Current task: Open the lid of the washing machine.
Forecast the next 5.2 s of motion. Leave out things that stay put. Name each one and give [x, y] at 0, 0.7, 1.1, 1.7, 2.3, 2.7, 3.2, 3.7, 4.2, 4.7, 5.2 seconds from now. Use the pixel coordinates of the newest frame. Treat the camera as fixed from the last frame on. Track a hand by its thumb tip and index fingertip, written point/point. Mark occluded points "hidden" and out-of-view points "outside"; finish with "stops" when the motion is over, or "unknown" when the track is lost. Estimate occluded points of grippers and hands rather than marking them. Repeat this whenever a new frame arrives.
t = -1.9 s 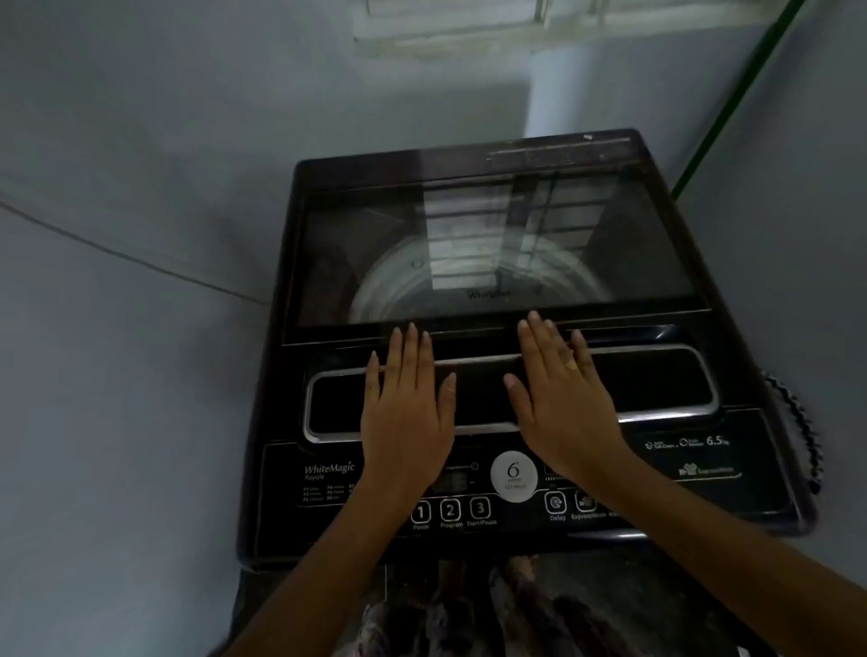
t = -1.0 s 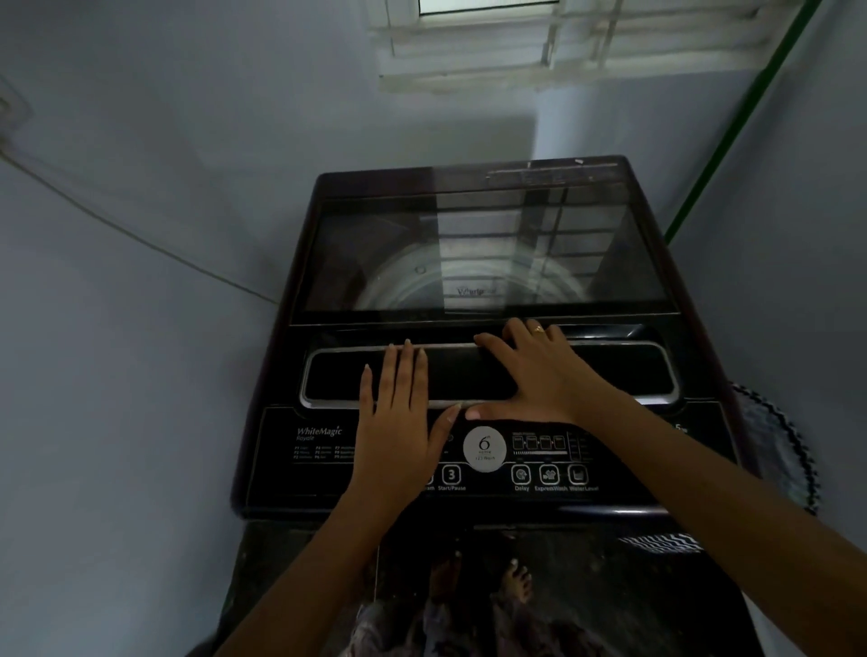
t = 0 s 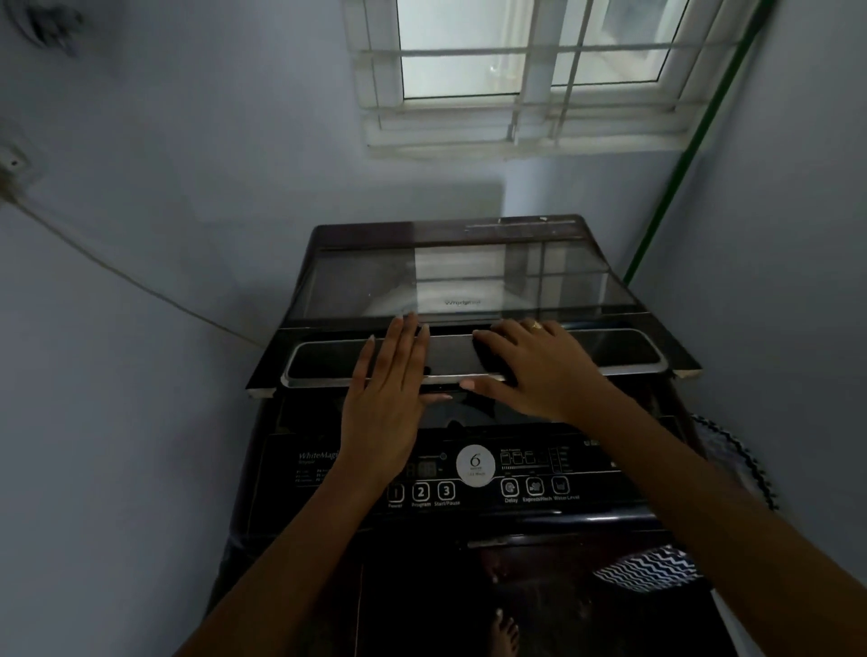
glass washing machine lid with black handle: [463, 303] [464, 267] [469, 249] [468, 217] [461, 188] [456, 174] [452, 166] [453, 166] [450, 171] stops
left hand: [439, 382]/[415, 324] [448, 314]/[399, 240] [445, 239]/[401, 175] [437, 119]/[393, 52] [426, 31]/outside outside outside outside outside outside [423, 23]/outside
right hand: [464, 376]/[479, 331] [501, 305]/[533, 253] [503, 242]/[538, 181] [503, 128]/[537, 59] [506, 35]/outside outside outside outside outside outside [472, 18]/outside

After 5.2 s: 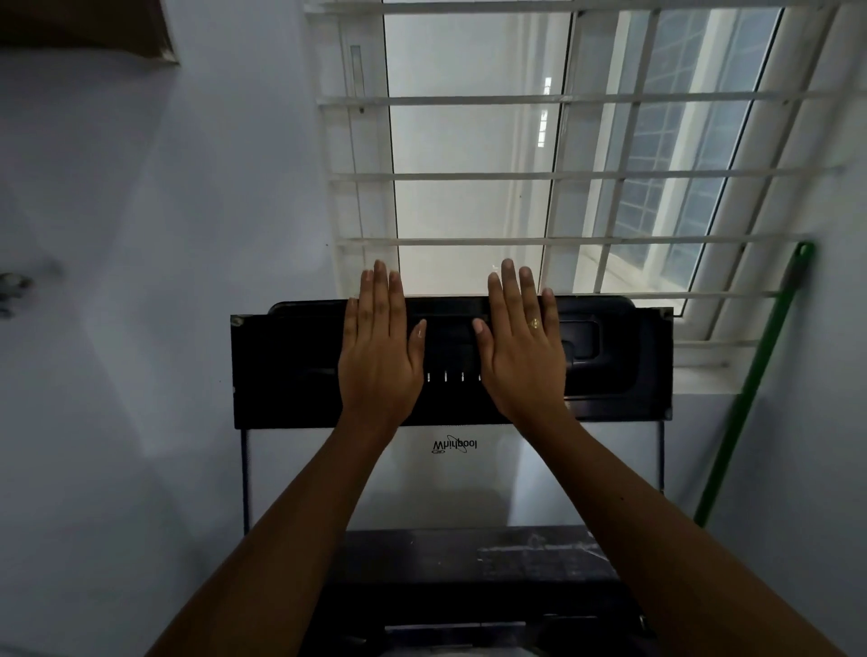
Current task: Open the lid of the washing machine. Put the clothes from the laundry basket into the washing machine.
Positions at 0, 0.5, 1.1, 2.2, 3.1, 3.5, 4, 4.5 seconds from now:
glass washing machine lid with black handle: [452, 428] [437, 408] [437, 408] [437, 408] [437, 408] hidden hidden hidden
left hand: [417, 320]/[387, 276] [423, 439]/[393, 392] [442, 651]/[401, 589] outside outside outside outside outside
right hand: [482, 316]/[499, 272] [500, 407]/[518, 366] [553, 640]/[570, 545] outside outside outside outside outside

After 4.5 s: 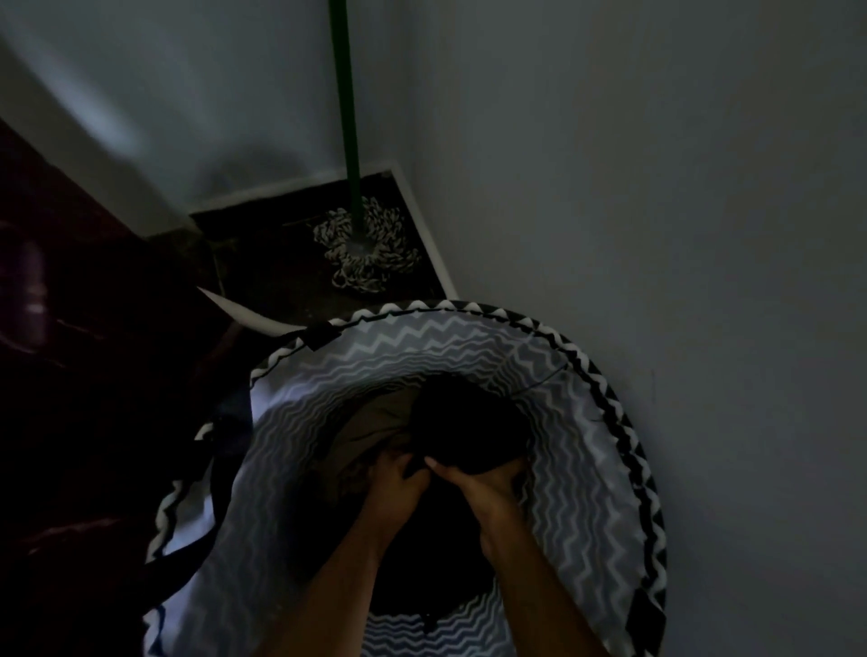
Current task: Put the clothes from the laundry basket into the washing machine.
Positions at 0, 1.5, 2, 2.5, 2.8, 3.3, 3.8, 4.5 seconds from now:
black garment: [454, 467] hidden [445, 438] [445, 461] [439, 480] [445, 512] [497, 479] [531, 436]

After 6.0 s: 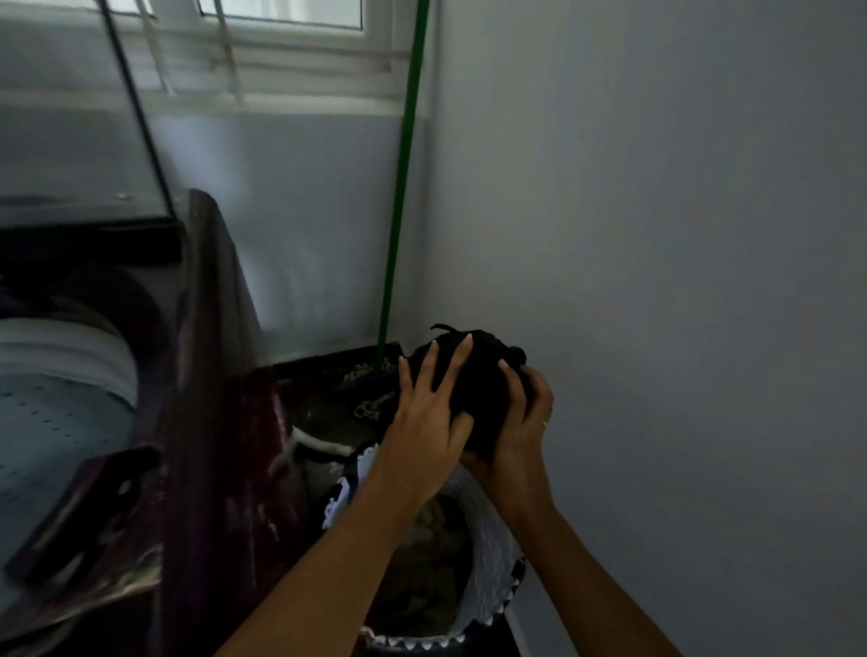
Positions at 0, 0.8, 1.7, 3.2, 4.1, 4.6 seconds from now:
black garment: [471, 386] [26, 246] outside [61, 486] [61, 486] hidden
left hand: [466, 404]/[465, 336] outside outside [29, 301]/[67, 232] [407, 364]/[381, 324] [414, 472]/[396, 453]
right hand: [446, 428]/[507, 357] outside outside [52, 297]/[136, 227] [480, 363]/[496, 330] [477, 460]/[487, 439]

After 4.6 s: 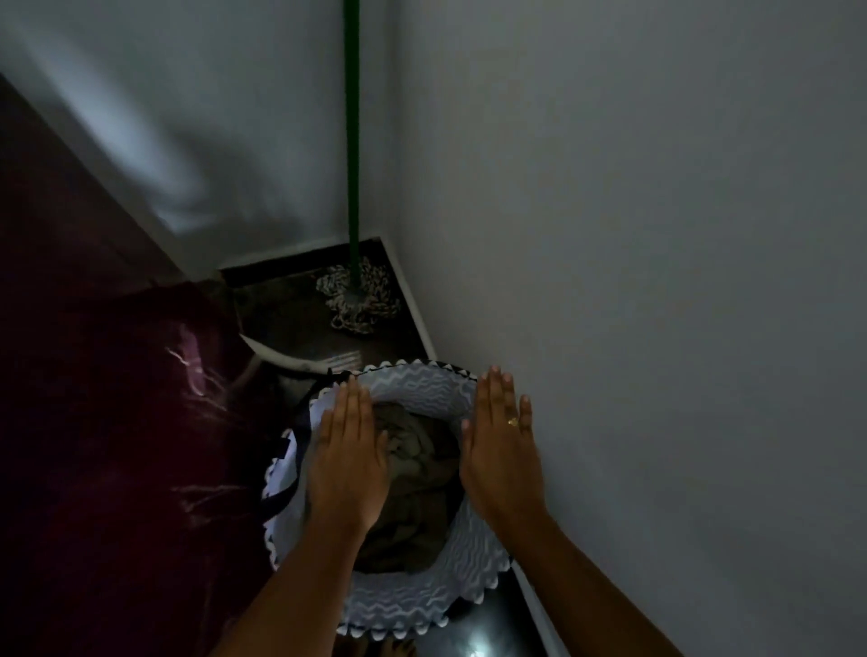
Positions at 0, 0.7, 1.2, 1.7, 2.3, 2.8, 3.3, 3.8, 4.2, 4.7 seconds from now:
beige garment: [410, 467] [411, 460] [421, 470] [433, 495] [409, 467] [427, 459] [471, 428] [472, 402] [397, 355] hidden
left hand: [382, 429]/[359, 400] [399, 489]/[397, 436] [410, 515]/[427, 466] [417, 379]/[417, 381] [421, 425]/[454, 441] [430, 443]/[414, 386] [491, 519]/[460, 355] [478, 429]/[464, 312] [441, 443]/[415, 211] unknown
right hand: [469, 417]/[483, 382] [411, 480]/[436, 446] [399, 472]/[417, 461] [444, 473]/[430, 456] [442, 427]/[436, 399] [404, 509]/[472, 397] [446, 453]/[486, 377] [429, 429]/[492, 337] [329, 392]/[426, 255] unknown

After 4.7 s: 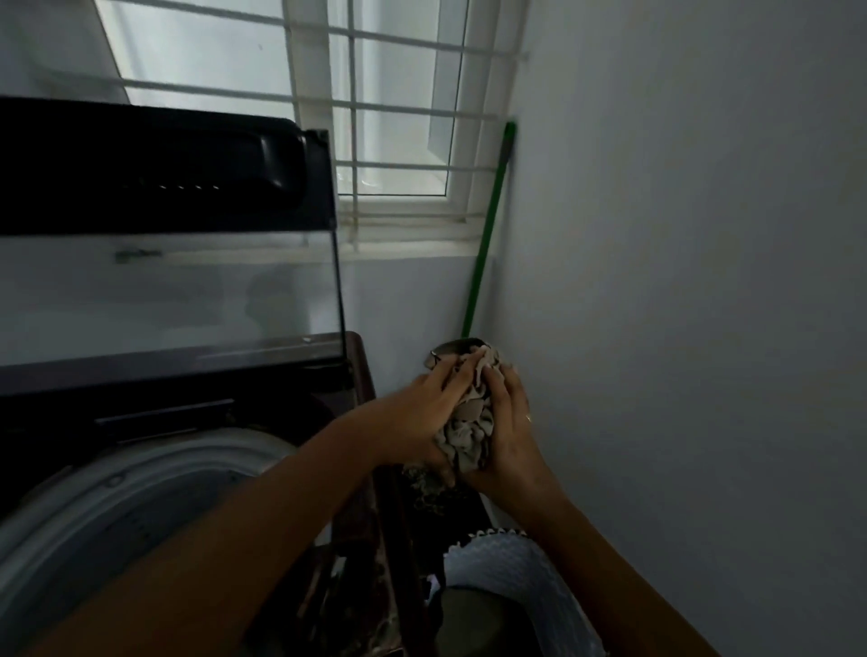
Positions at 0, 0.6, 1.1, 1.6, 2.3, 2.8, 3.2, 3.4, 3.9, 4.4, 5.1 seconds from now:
beige garment: [466, 409] [173, 424] [58, 547] outside outside hidden hidden hidden hidden hidden hidden
left hand: [465, 479]/[479, 343] [213, 510]/[214, 345] [121, 613]/[105, 472] outside/[140, 581] [130, 578]/[116, 520] [210, 455]/[206, 417] [380, 413]/[363, 382] [456, 415]/[442, 370] [527, 500]/[513, 460] [505, 614]/[492, 591] [472, 631]/[464, 599]
right hand: [427, 454]/[480, 363] [152, 493]/[213, 355] [46, 630]/[107, 471] outside/[154, 586] [132, 573]/[158, 514] [263, 452]/[288, 412] [419, 420]/[436, 373] [493, 424]/[508, 384] [571, 485]/[578, 447] [550, 579]/[548, 556] [487, 646]/[497, 590]

